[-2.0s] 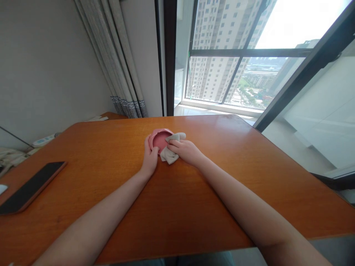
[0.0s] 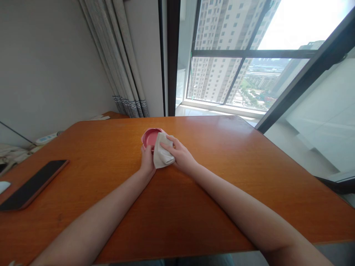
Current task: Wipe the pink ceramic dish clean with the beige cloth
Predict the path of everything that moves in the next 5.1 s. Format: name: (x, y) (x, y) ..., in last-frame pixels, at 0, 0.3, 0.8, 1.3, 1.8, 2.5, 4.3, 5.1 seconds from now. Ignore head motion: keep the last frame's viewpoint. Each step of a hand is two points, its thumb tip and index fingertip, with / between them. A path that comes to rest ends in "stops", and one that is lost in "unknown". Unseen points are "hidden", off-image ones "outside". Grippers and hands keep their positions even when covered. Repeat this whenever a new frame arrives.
pink ceramic dish: (153, 140) (158, 140) (164, 138) (161, 140) (169, 146) (165, 138) hidden (164, 140)
beige cloth: (163, 151) (164, 154) (172, 142) (170, 144) (178, 143) (172, 146) (169, 150) (170, 149)
left hand: (154, 145)/(151, 143) (159, 144)/(154, 142) (164, 143)/(161, 138) (159, 139)/(163, 135) (165, 142)/(166, 136) (164, 143)/(168, 136) unknown
right hand: (168, 157)/(161, 144) (169, 155)/(159, 147) (173, 148)/(170, 137) (172, 151)/(167, 140) (179, 146)/(173, 140) (173, 151)/(169, 145) (167, 154)/(160, 153) (169, 153)/(164, 153)

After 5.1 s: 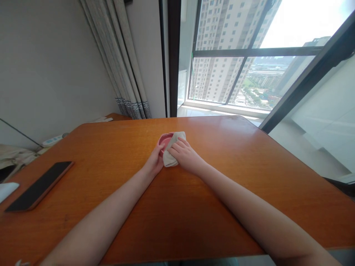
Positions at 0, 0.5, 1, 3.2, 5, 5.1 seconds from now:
pink ceramic dish: (166, 142) (168, 144) (171, 148) (170, 144) (171, 149) (170, 148)
beige cloth: (173, 150) (175, 151) (195, 130) (183, 143) hidden (185, 143)
left hand: (166, 144)/(171, 140) (166, 143)/(171, 139) (166, 144)/(167, 138) (164, 141)/(166, 135) (162, 143)/(169, 141) (161, 142)/(168, 140)
right hand: (172, 154)/(167, 154) (173, 157)/(169, 157) (196, 132)/(192, 123) (180, 142)/(182, 133) unknown

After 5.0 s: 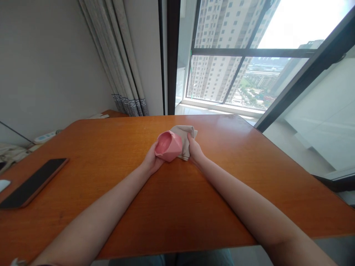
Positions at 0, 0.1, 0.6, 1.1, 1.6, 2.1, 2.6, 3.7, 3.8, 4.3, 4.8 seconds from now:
pink ceramic dish: (169, 146) (167, 145) (168, 147) (168, 146) (166, 143) (157, 139) (184, 138) (221, 134) stops
beige cloth: hidden (183, 140) (182, 138) (182, 142) (179, 148) (168, 159) (168, 160) (165, 156) (165, 156) (163, 154) (165, 160)
left hand: (160, 140)/(166, 138) (159, 139)/(166, 137) (161, 141)/(164, 139) (160, 140)/(160, 140) (157, 141)/(157, 139) (148, 141)/(146, 138) (168, 144)/(168, 138) (182, 169)/(177, 167) (180, 164)/(176, 167) (146, 137)/(149, 141) (139, 147)/(136, 146)

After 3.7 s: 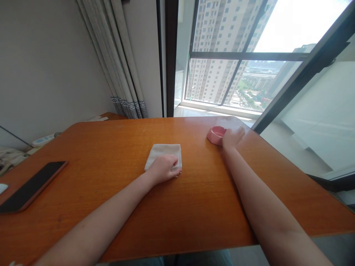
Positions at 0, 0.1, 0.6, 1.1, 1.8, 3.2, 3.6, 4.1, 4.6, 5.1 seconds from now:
beige cloth: (164, 158) (164, 158) (162, 156) (164, 162) (167, 158) (165, 157) (165, 157) (164, 155) (156, 156) (154, 160)
left hand: (181, 171)/(175, 169) (179, 166)/(175, 169) (145, 139)/(148, 143) (138, 149)/(135, 148) (154, 163)/(156, 157) (156, 159)/(157, 155) (145, 153)/(142, 148) (145, 157)/(142, 154) (137, 146)/(131, 142) (165, 165)/(167, 161)

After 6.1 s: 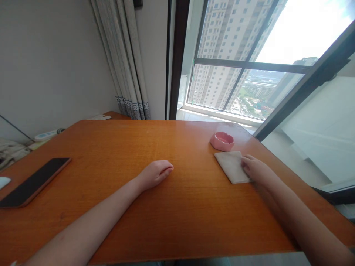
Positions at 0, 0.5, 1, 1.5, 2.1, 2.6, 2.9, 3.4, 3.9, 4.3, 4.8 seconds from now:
pink ceramic dish: (222, 142) (222, 142) (222, 142) (222, 142) (221, 141) (175, 151) (167, 151) (110, 140) (111, 143) stops
beige cloth: (234, 167) (238, 168) (238, 168) (238, 168) (238, 168) (238, 168) (238, 168) (238, 168) (233, 171) (191, 173) (162, 171)
left hand: (172, 170)/(173, 173) (171, 171)/(169, 175) (172, 173)/(168, 177) (170, 175)/(169, 176) (167, 165)/(170, 162) (169, 167)/(172, 157) (167, 166)/(164, 163) (120, 146)/(118, 144) (121, 147)/(117, 145) (157, 154)/(158, 142) (169, 167)/(168, 176)
right hand: (243, 165)/(241, 168) (173, 167)/(169, 164) (174, 170)/(172, 172) (205, 147)/(204, 141) (216, 145)/(224, 145) (175, 164)/(179, 161) (177, 167)/(174, 154) (208, 148)/(207, 148) (225, 160)/(222, 157) (189, 158)/(187, 155) (193, 152)/(190, 150)

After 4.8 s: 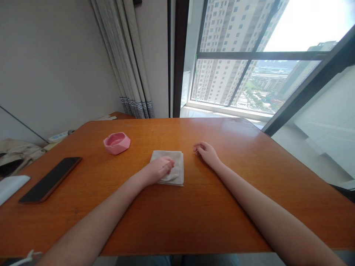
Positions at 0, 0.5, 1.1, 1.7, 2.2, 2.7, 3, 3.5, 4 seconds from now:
pink ceramic dish: (117, 143) (117, 143) (117, 143) (117, 143) (117, 143) (117, 143) (117, 143) (119, 141) (177, 144)
beige cloth: (168, 168) (146, 168) (103, 175) stops
left hand: (174, 164)/(173, 172) (165, 176)/(165, 159) (123, 171)/(125, 160) (186, 150)/(187, 152) (182, 150)/(181, 150) (182, 150)/(181, 150) (179, 147)/(179, 148) (129, 143)/(121, 143) (180, 154)/(175, 154)
right hand: (198, 149)/(195, 147) (195, 153)/(191, 153) (192, 153)/(189, 154) (187, 148)/(187, 150) (183, 150)/(182, 150) (183, 149)/(181, 150) (185, 148)/(182, 149) (186, 145)/(183, 145) (191, 137)/(186, 141)

